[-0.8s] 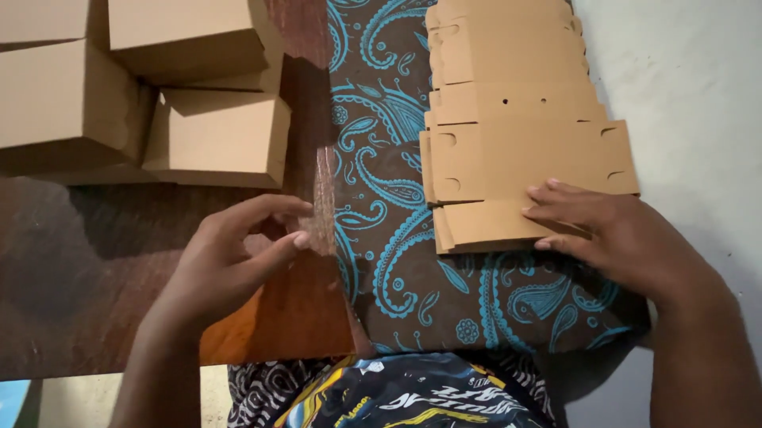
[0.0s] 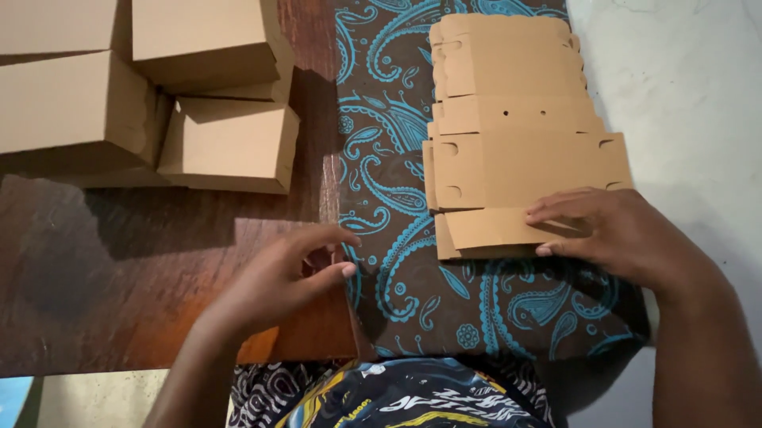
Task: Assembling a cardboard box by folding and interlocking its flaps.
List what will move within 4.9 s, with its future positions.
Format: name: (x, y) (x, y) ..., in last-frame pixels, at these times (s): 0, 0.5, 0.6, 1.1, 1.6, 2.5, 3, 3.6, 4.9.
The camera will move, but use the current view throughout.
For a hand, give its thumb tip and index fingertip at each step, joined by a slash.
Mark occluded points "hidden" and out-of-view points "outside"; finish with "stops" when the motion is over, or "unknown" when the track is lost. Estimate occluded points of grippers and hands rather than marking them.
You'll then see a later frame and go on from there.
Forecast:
left hand: (351, 269)/(359, 252) (353, 270)/(362, 252) (351, 269)/(360, 253) (391, 279)/(394, 265) (428, 299)/(436, 286) (421, 296)/(429, 287) (420, 294)/(426, 290) (420, 293)/(426, 290) (429, 296)/(433, 291)
right hand: (542, 257)/(528, 222) (541, 255)/(526, 228) (543, 255)/(526, 227) (543, 258)/(527, 230) (547, 250)/(530, 226) (571, 246)/(548, 244) (540, 258)/(518, 216) stops

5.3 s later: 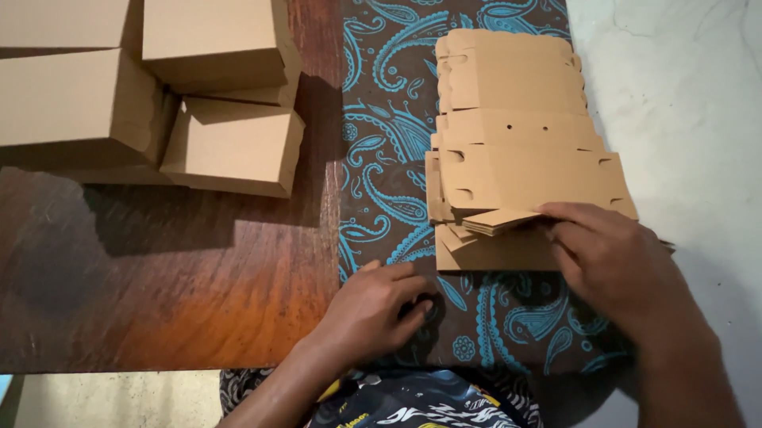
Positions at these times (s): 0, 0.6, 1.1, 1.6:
right hand: (561, 245)/(549, 237) (560, 233)/(551, 229) (573, 244)/(557, 201) (605, 252)/(571, 182)

